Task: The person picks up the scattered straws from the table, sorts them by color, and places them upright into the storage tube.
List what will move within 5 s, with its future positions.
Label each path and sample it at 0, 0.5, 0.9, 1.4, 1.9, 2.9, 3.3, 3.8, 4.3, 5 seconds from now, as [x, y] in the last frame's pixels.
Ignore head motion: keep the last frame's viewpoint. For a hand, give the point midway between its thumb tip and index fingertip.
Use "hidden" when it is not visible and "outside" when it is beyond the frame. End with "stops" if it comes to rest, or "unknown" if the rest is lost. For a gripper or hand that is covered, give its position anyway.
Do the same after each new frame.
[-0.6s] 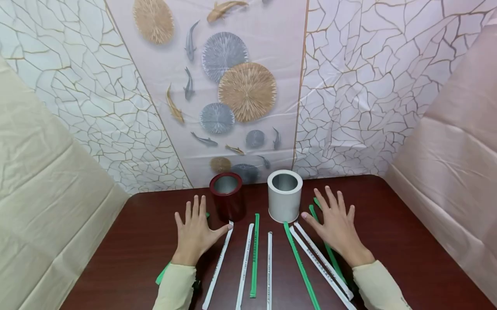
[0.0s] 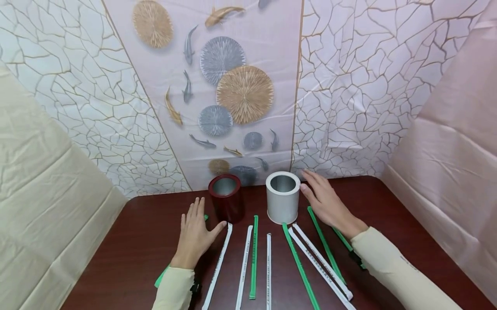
white wrapped straw: [218, 267] [218, 267] [218, 267] [218, 266] [227, 247] [280, 170] [291, 192] stops
left hand: [220, 209] [217, 211] [224, 218] [229, 253] [236, 238] [287, 171] [273, 177] [250, 232] [248, 252] [241, 257]
right hand: [304, 178] [288, 179] stops

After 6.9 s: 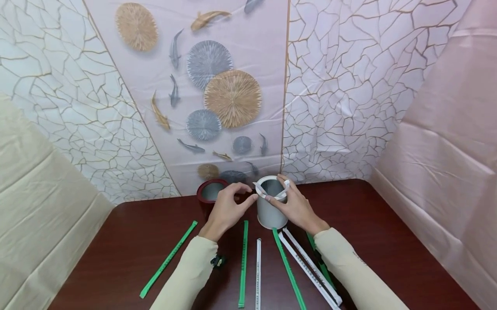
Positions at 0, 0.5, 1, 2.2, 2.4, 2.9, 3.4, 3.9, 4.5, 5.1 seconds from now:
white wrapped straw: [259, 277] [259, 277] [258, 278] [258, 185] [256, 153] [263, 175] [263, 184] stops
left hand: [259, 193] [252, 225] [263, 271] [263, 177] [258, 150] [266, 171] [259, 165] [257, 180] [277, 185] [279, 186]
right hand: [276, 185] [276, 184] [276, 184] [276, 185] [276, 185] [276, 185] [276, 185] [279, 186] [282, 186] [306, 224]

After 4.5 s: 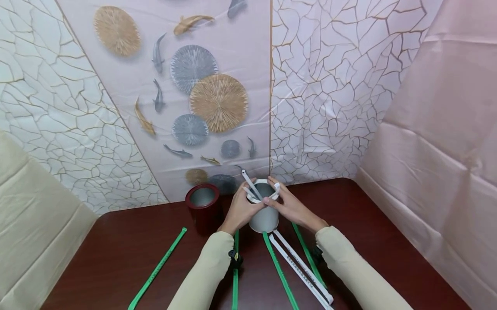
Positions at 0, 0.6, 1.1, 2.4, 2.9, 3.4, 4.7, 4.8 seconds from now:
white wrapped straw: [304, 265] [304, 265] [303, 265] [281, 152] [261, 179] [261, 187] stops
right hand: [271, 187] [296, 225] [298, 252] [288, 141] [264, 173] [281, 162] [293, 254] [293, 248]

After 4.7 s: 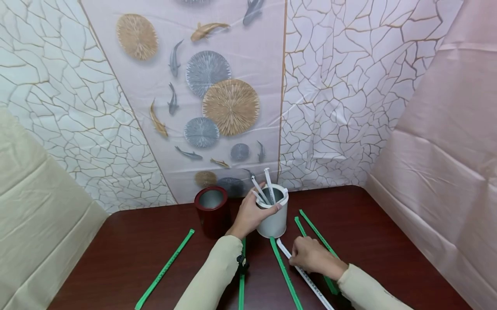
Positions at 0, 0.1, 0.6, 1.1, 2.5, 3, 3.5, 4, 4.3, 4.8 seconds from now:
white wrapped straw: [305, 276] [305, 271] [321, 194] [308, 156] [281, 186] stops
left hand: [276, 192] [275, 192] [276, 192] [276, 192] [276, 192] [259, 186] [224, 189] [223, 193] stops
right hand: [300, 260] [301, 253] [325, 173] [317, 149] [288, 193] [285, 195] [285, 195] [294, 189] [315, 196] [333, 233]

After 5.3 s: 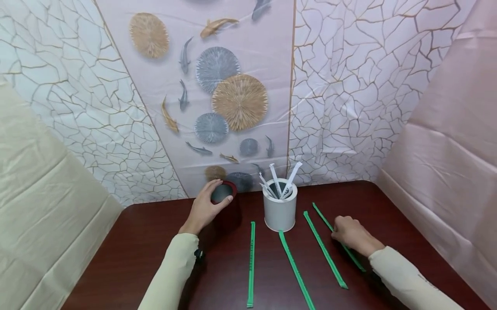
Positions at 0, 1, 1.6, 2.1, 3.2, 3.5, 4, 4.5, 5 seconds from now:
green wrapped straw: [338, 237] [290, 149] [225, 163] [218, 183] [211, 198] stops
green wrapped straw: [325, 250] [325, 250] [325, 250] [325, 250] [325, 250] [325, 250] [324, 250] [322, 201] [270, 149]
right hand: [340, 235] [293, 149] [229, 162] [222, 184] [321, 202] [324, 228] [322, 239] [321, 192] [271, 147]

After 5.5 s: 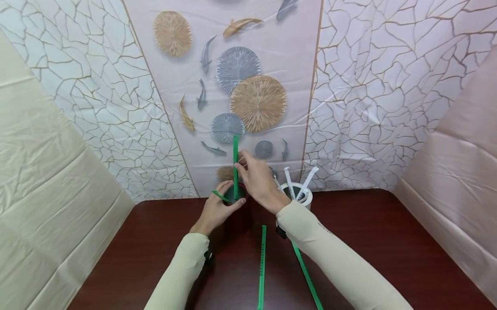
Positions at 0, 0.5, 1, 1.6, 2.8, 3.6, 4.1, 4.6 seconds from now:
green wrapped straw: [235, 169] [235, 183] stops
green wrapped straw: [308, 276] [308, 276] [308, 276] [308, 276] [293, 235] [230, 174] [229, 183] [234, 184]
right hand: [239, 163] [241, 184] [273, 196] [312, 259] [292, 218] [232, 172] [235, 182] [260, 204]

